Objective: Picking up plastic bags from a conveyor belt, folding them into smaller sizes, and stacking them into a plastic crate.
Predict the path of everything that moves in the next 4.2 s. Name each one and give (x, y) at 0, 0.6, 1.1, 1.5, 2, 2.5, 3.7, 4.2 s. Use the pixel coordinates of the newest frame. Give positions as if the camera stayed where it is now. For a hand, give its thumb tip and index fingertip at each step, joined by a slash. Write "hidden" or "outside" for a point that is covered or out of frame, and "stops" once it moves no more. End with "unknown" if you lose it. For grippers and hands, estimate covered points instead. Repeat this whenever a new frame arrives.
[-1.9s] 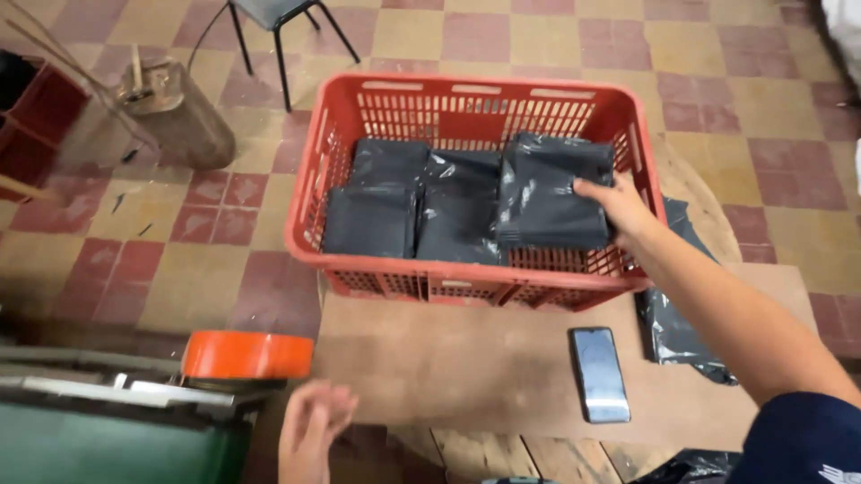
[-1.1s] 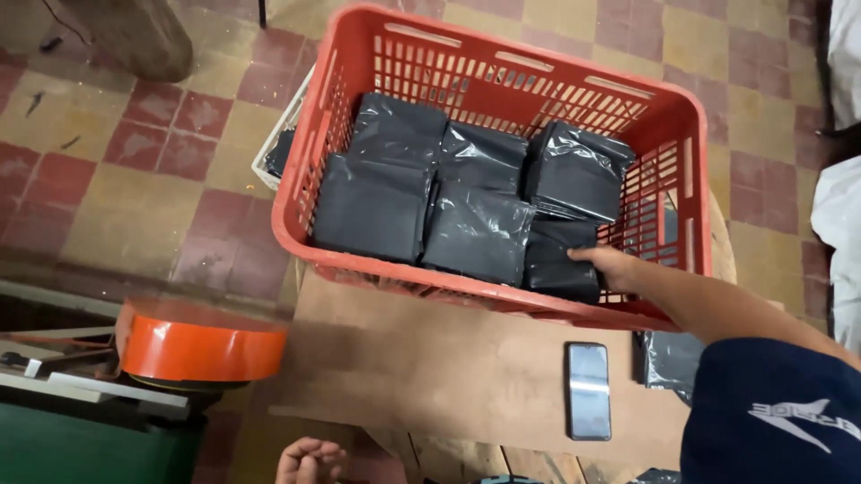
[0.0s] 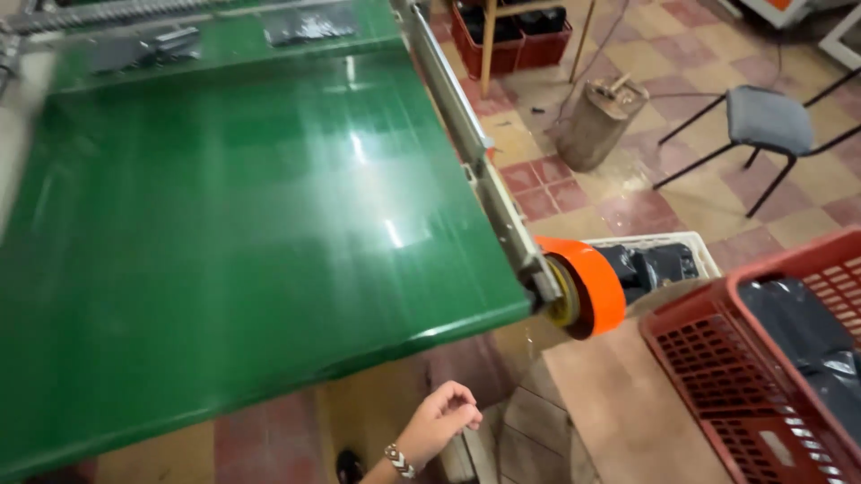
black plastic bag: (309, 23) (309, 23) (309, 23) (309, 23) (309, 23) (309, 23) (374, 265) (368, 266)
left hand: (472, 411)/(471, 408) (267, 463)/(256, 458) (219, 460)/(199, 476) (232, 431)/(204, 451) (274, 392)/(266, 368) (313, 384)/(315, 343) (279, 193)/(275, 196) (310, 200)/(301, 194)

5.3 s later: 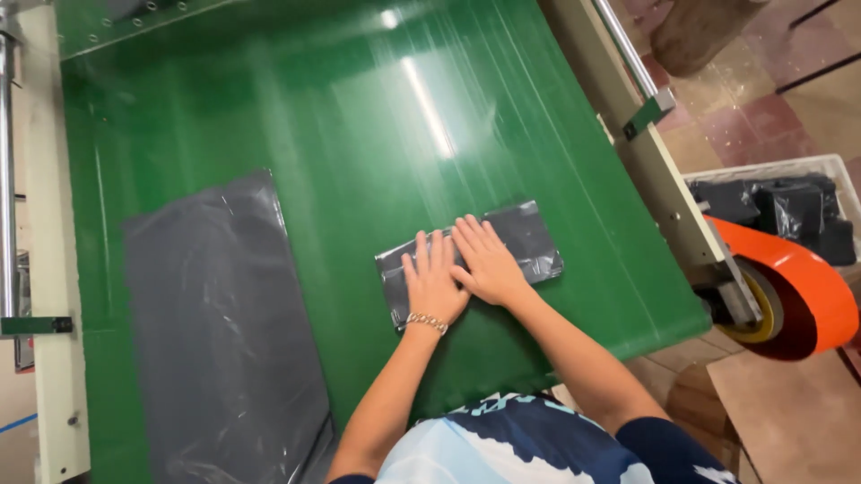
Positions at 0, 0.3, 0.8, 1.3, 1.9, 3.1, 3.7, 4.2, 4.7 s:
black plastic bag: (468, 262) (452, 267) (485, 279) (505, 268) (498, 264) stops
black plastic bag: (226, 336) (226, 336) (226, 336) (226, 336) (200, 363) (165, 397) (198, 289) (220, 257) (208, 264)
left hand: (468, 279)/(448, 243) (430, 323)/(413, 289) (462, 267)/(464, 293) (466, 258)/(446, 256) (303, 467)/(284, 459) outside (115, 293)/(101, 286) (135, 256)/(148, 261) (172, 336)/(173, 338)
right hand: (453, 266)/(453, 229) (497, 249)/(510, 208) (490, 330)/(476, 327) (544, 290)/(536, 290) (349, 449)/(347, 423) (303, 479)/(283, 466) (267, 250)/(273, 237) (254, 234)/(290, 207) (290, 298)/(300, 273)

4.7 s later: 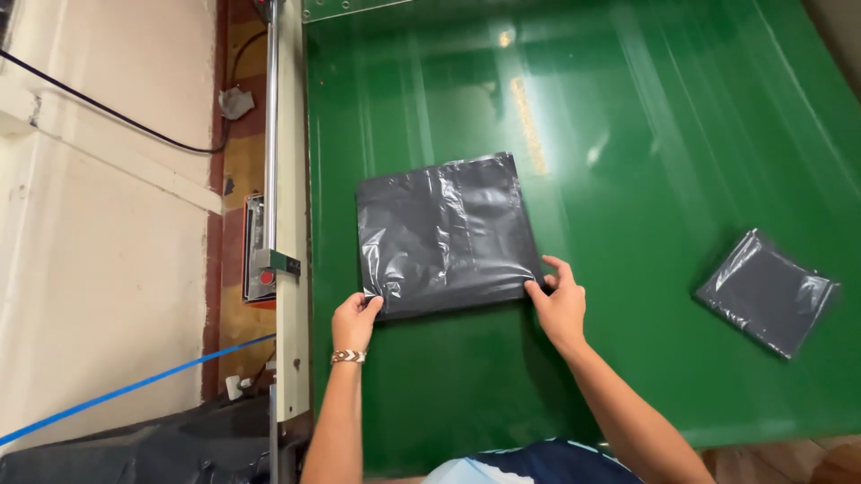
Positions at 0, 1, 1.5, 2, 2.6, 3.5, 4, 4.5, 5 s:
black plastic bag: (767, 293) (767, 293) (767, 293) (767, 293) (767, 293) (767, 293) (771, 289) (758, 288) (803, 323)
black plastic bag: (447, 237) (444, 239) (445, 274) (451, 279) (485, 302) (756, 357) outside (782, 291) (834, 330)
left hand: (380, 300)/(376, 302) (438, 248)/(438, 232) (365, 275)/(352, 262) (410, 328)/(402, 331) (455, 287)/(448, 298) (700, 317)/(675, 299) (747, 262)/(739, 258) (738, 246)/(708, 251) (784, 287)/(765, 270)
right hand: (529, 285)/(543, 262) (483, 181)/(484, 169) (512, 291)/(496, 289) (449, 343)/(425, 311) (503, 313)/(493, 313) (767, 353)/(799, 333) outside (790, 288)/(795, 278) (816, 305)/outside

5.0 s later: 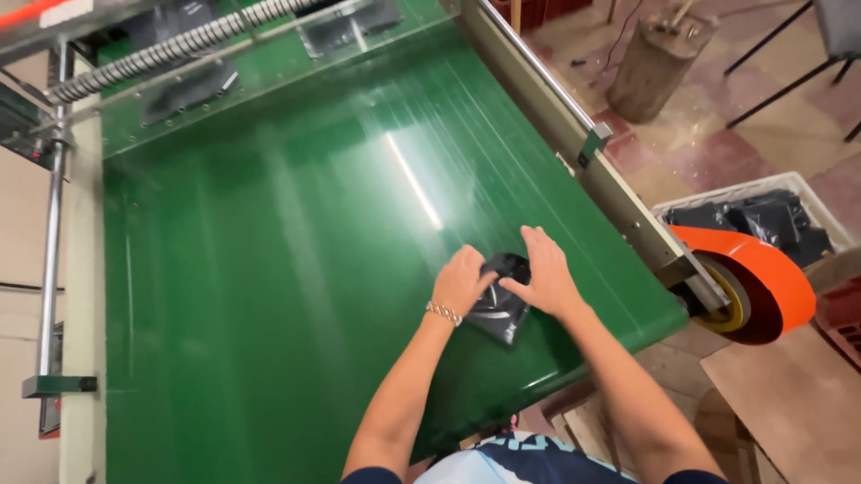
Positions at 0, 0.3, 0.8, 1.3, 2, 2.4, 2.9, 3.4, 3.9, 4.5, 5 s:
black plastic bag: (500, 300) (468, 337) (516, 403) (739, 467) outside outside outside stops
black plastic bag: (500, 300) (471, 335) (516, 401) (732, 464) outside outside outside stops
black plastic bag: (350, 24) (350, 24) (350, 24) (350, 24) (350, 24) (350, 24) (350, 24) (350, 24) (350, 24) (350, 24) (469, 250)
left hand: (495, 274)/(478, 264) (471, 324)/(446, 310) (488, 381)/(491, 378) (685, 475)/outside outside outside (583, 481)/(586, 477) outside/(416, 482) (404, 476)/(401, 459) (450, 438)/(448, 413) (496, 412)/(485, 379)
right hand: (500, 283)/(523, 229) (472, 334)/(470, 301) (553, 414)/(561, 391) outside outside (826, 446)/outside (816, 438)/(845, 430) (450, 401)/(453, 381) (439, 411)/(445, 380) (482, 422)/(488, 364) (549, 387)/(546, 337)

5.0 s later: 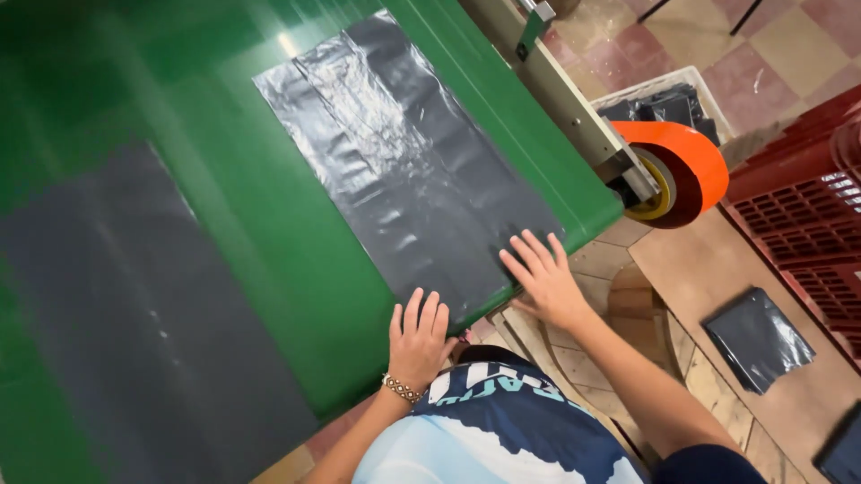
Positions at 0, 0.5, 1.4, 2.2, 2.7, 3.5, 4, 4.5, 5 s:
black plastic bag: (410, 168) (416, 188) (383, 181) (400, 197) (395, 206) (436, 199) (422, 201) stops
black plastic bag: (148, 329) (148, 329) (148, 329) (148, 329) (148, 329) (148, 329) (148, 329) (175, 337) (171, 284)
left hand: (457, 334)/(444, 305) (440, 339)/(437, 335) (362, 165)/(358, 163) (355, 228)/(320, 204) (386, 270)/(358, 231) (400, 194)/(390, 207) (392, 281)/(361, 262) outside (56, 424)/(46, 424)
right hand: (506, 301)/(501, 253) (561, 263)/(560, 253) (384, 113)/(382, 96) (442, 206)/(440, 187) (429, 171)/(432, 130) (462, 203)/(452, 207) (446, 259)/(443, 247) (300, 438)/(258, 453) (222, 317)/(228, 313)

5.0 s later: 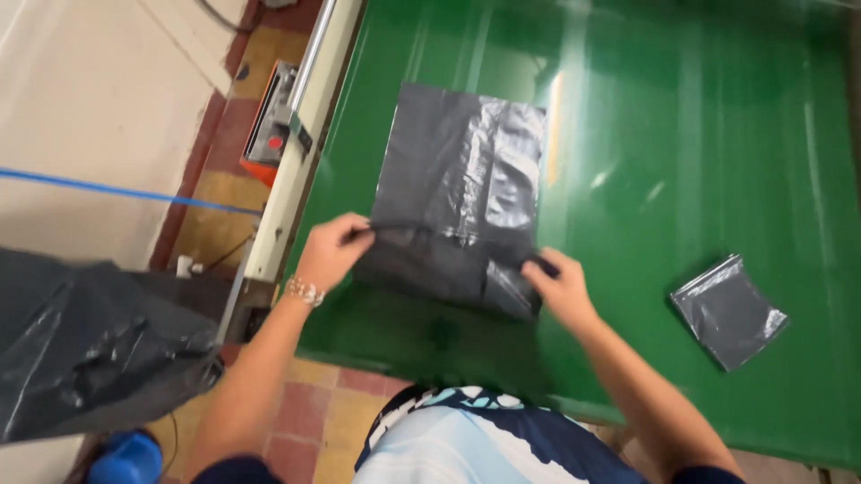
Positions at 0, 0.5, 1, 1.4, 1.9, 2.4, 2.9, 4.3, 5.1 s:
black plastic bag: (457, 202) (461, 197) (462, 202) (458, 201) (446, 212) (463, 243) (474, 245) (633, 317) (663, 305)
left hand: (374, 240)/(370, 236) (420, 110)/(410, 112) (441, 133)/(435, 118) (379, 115)/(421, 147) (397, 221)/(392, 189) (439, 283)/(429, 278) (476, 225)/(452, 212) (728, 276)/(706, 275) (735, 286)/(701, 265)
right hand: (523, 267)/(527, 268) (535, 115)/(542, 110) (515, 145)/(534, 106) (516, 167)/(518, 150) (506, 241)/(499, 224) (437, 287)/(432, 264) (502, 259)/(492, 256) (735, 356)/(751, 350) (742, 326)/(762, 322)

